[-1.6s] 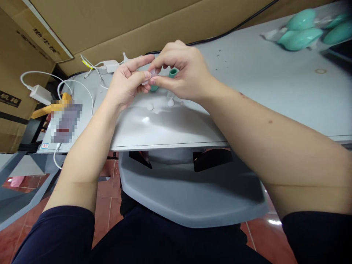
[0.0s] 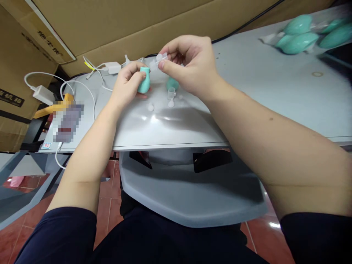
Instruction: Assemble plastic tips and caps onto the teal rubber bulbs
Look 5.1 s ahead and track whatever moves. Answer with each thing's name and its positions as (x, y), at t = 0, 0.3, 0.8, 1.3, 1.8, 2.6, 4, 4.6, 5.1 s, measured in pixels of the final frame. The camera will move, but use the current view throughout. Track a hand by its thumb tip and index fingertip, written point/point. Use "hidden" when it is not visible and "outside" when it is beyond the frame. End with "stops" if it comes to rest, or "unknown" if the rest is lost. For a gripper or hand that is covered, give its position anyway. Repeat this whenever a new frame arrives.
teal rubber bulb: (144, 81) (144, 78) (141, 73) (142, 77) (139, 77) (138, 76) (137, 80) stops
clear plastic connector: (158, 62) (158, 59) (158, 58) (158, 56) (156, 67) (155, 70) (153, 75) (145, 65) (146, 70)
left hand: (148, 71)/(146, 72) (153, 69)/(148, 75) (154, 65)/(147, 72) (148, 65)/(148, 71) (154, 73)/(147, 78) (150, 77)/(144, 76) (150, 82)/(143, 73) (148, 79)/(142, 69) (150, 81)/(142, 74)
right hand: (158, 65)/(158, 61) (155, 63)/(159, 59) (155, 63)/(160, 59) (158, 46)/(165, 59) (153, 73)/(156, 71) (156, 74)/(152, 76) (150, 86)/(149, 75) (150, 105)/(152, 105) (152, 99)/(155, 103)

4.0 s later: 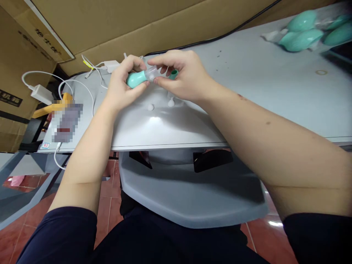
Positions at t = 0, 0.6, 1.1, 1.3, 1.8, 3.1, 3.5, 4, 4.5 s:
clear plastic connector: (152, 73) (144, 64) (145, 69) (145, 70) (145, 73) (146, 75) (147, 77) (148, 78) (148, 73)
white plastic nozzle tip: (151, 106) (151, 106) (151, 100) (151, 90) (157, 63) (155, 69) (154, 73) (154, 75) (155, 68)
left hand: (149, 81)/(142, 71) (147, 78)/(142, 68) (150, 80)/(141, 73) (148, 81)/(142, 74) (148, 82)/(145, 76) (153, 82)/(148, 75) (153, 85)/(148, 78) (152, 85)/(148, 80) (158, 80)/(151, 74)
right hand: (149, 85)/(148, 73) (149, 104)/(151, 105) (151, 99)/(154, 102) (154, 88)/(156, 88) (160, 61)/(165, 58) (154, 76)/(154, 66) (159, 77)/(153, 69) (156, 78)/(153, 72) (154, 76)/(151, 67)

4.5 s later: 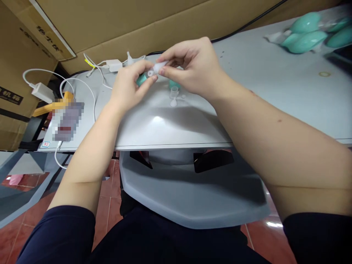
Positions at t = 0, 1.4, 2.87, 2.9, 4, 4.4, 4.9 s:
teal rubber bulb: (142, 79) (150, 82) (154, 81) stops
white plastic nozzle tip: (159, 67) (148, 61) (150, 57) stops
white plastic nozzle tip: (174, 103) (174, 103) (172, 103) (171, 102) (160, 81) (152, 68) (156, 68)
left hand: (162, 80)/(154, 73) (146, 84)/(141, 56) (162, 105)/(166, 106) (162, 104)/(166, 105) (160, 77)/(151, 81) (151, 60)/(144, 71) (150, 76)/(142, 75)
right hand: (156, 75)/(154, 66) (183, 72)/(187, 71) (188, 102)/(187, 101) (188, 102)/(187, 101) (189, 89)/(184, 91) (162, 77)/(169, 69) (161, 72)/(163, 62)

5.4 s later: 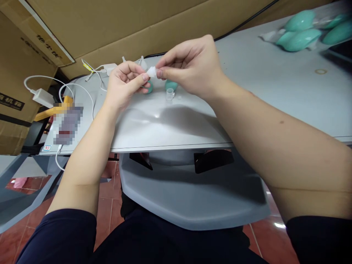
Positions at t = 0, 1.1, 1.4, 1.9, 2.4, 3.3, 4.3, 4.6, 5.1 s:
white plastic nozzle tip: (152, 72) (153, 75) (153, 77) (151, 69) (152, 73) (152, 74) (159, 106) stops
left hand: (148, 76)/(143, 73) (151, 73)/(148, 74) (153, 74)/(148, 75) (146, 72)/(147, 66) (147, 76)/(149, 70) (151, 74)/(147, 70) (155, 107)/(159, 107) (164, 97)/(170, 86) (166, 97)/(168, 92)
right hand: (156, 75)/(154, 69) (147, 79)/(154, 68) (148, 81)/(153, 71) (152, 68)/(157, 69) (150, 75)/(158, 70) (152, 72)/(155, 70) (189, 95)/(186, 97) (185, 98)/(181, 97) (184, 99)/(178, 101)

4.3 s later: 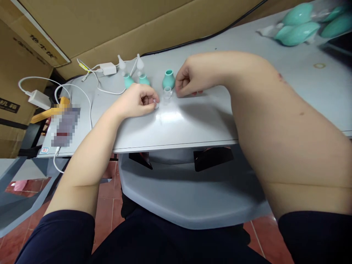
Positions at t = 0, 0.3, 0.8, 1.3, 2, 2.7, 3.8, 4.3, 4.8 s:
clear plastic connector: (168, 94) (168, 94) (167, 96) (150, 77) stops
left hand: (153, 106)/(157, 106) (162, 95)/(167, 84) (164, 96)/(166, 91) (155, 64)/(147, 65) (153, 68)/(147, 66) (153, 67)/(150, 64) (150, 77)/(153, 60) (156, 70)/(151, 64) (154, 66)/(153, 58)
right hand: (187, 93)/(184, 95) (183, 96)/(179, 96) (182, 97)/(176, 99) (156, 76)/(157, 70) (154, 76)/(156, 71) (151, 78)/(157, 70) (150, 79)/(158, 71) (147, 79)/(157, 74) (150, 82)/(152, 73)

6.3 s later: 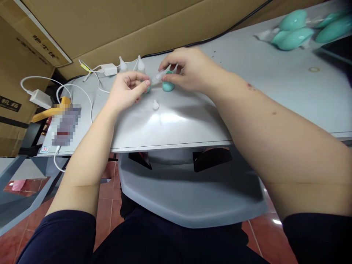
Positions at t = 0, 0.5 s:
teal rubber bulb: (168, 83) (158, 86)
clear plastic connector: (159, 76) (152, 71)
left hand: (151, 82)/(149, 82) (157, 86)/(150, 81)

